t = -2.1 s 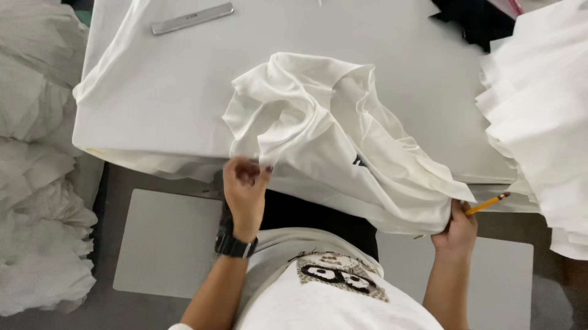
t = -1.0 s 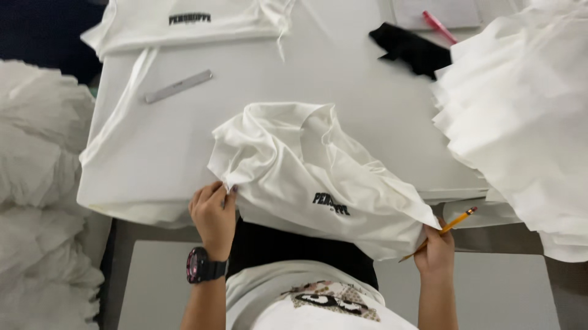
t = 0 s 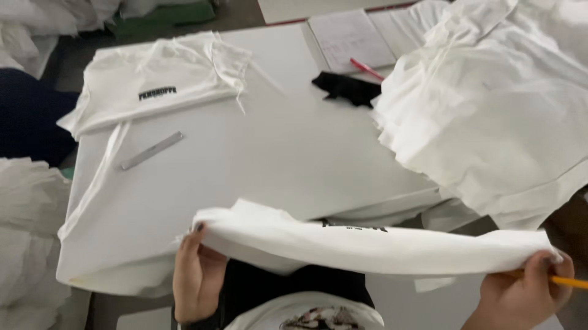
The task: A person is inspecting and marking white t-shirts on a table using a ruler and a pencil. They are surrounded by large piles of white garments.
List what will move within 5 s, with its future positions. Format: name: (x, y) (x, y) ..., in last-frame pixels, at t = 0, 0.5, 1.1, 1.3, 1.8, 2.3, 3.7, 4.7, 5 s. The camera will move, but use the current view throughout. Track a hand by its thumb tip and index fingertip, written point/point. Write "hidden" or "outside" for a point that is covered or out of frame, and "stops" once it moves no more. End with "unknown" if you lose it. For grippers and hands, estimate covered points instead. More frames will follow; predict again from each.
white t-shirt with black logo: (367, 246) (348, 245) (288, 264) (284, 257) (301, 262) (299, 265) (235, 75) (257, 197) (259, 196)
yellow pencil: (568, 281) (536, 255) (312, 260) (306, 271) (315, 280) (335, 262) (408, 73) (336, 163) (376, 163)
left hand: (206, 232)/(208, 229) (197, 240)/(186, 249) (294, 271)/(286, 269) (293, 283)/(287, 284) (296, 291)/(287, 289) (305, 281)/(303, 282) (86, 81)/(79, 78) (290, 188)/(292, 174) (311, 193)/(298, 170)
right hand: (545, 254)/(539, 265) (501, 239)/(509, 238) (299, 273)/(298, 278) (298, 285)/(291, 286) (304, 293)/(302, 293) (322, 271)/(326, 274) (389, 46)/(398, 48) (341, 178)/(339, 168) (370, 174)/(374, 172)

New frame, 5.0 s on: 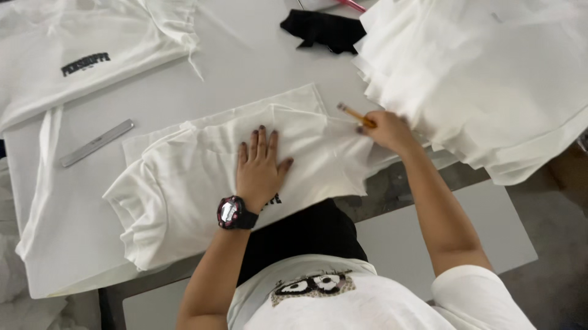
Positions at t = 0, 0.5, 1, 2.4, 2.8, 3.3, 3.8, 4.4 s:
white t-shirt with black logo: (234, 174) (233, 173) (236, 175) (240, 176) (242, 167) stops
yellow pencil: (363, 119) (318, 107) (335, 98) (329, 96) (325, 99) (325, 105) (325, 102) (325, 97)
left hand: (293, 164)/(275, 138) (311, 140)/(312, 113) (311, 143)/(311, 130) (309, 145)/(308, 132) (308, 141)/(316, 125) (309, 143)/(315, 127) (307, 141)/(312, 129) (306, 144)/(314, 115)
right hand: (357, 133)/(361, 130) (314, 129)/(322, 131) (330, 123)/(332, 119) (325, 107)/(328, 106) (317, 114)/(327, 111) (327, 117)/(330, 110) (327, 112)/(330, 110) (312, 109)/(323, 113)

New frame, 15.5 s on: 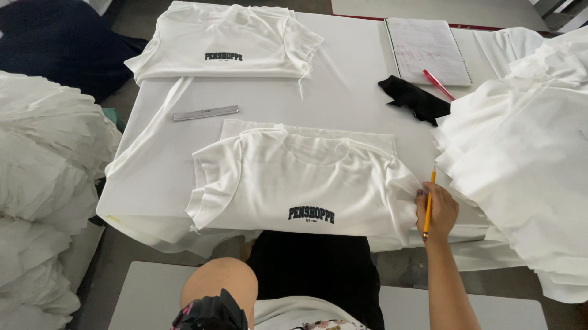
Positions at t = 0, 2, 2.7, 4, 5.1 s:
white t-shirt with black logo: (310, 186) (310, 186) (310, 186) (295, 190) (295, 185)
yellow pencil: (429, 204) (428, 207) (459, 215) (410, 169) (420, 215)
right hand: (421, 196)/(424, 190) (420, 201)/(422, 190) (456, 197)/(444, 195) (395, 168)/(406, 163) (414, 208)/(418, 203)

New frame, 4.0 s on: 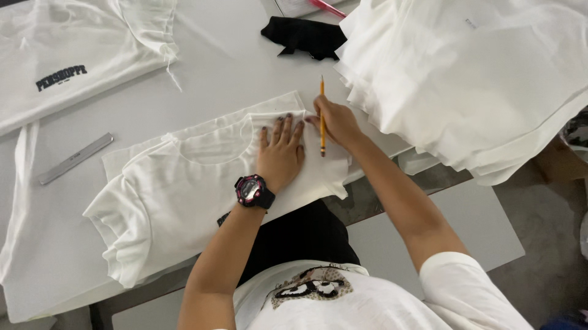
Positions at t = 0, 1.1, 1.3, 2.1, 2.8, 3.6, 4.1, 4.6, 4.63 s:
yellow pencil: (322, 117) (347, 160) (319, 144) (335, 90) (297, 97) (430, 119) (490, 160) (554, 204) (559, 207)
small metal ruler: (76, 159) (76, 159) (76, 159) (76, 159) (76, 159) (76, 159) (85, 159) (124, 130) (151, 131)
left hand: (302, 151)/(304, 123) (318, 146)/(308, 121) (317, 147)/(309, 121) (311, 146)/(311, 123) (310, 146)/(311, 124) (160, 118)/(161, 106) (77, 168)/(78, 151) (117, 154)/(124, 140) (138, 157)/(149, 139)
right hand: (308, 122)/(316, 113) (341, 155)/(342, 149) (308, 147)/(307, 136) (319, 88)/(322, 85) (297, 121)/(304, 122) (442, 102)/(454, 101) (519, 268)/(516, 263) (576, 208)/(554, 216) (572, 197)/(550, 201)

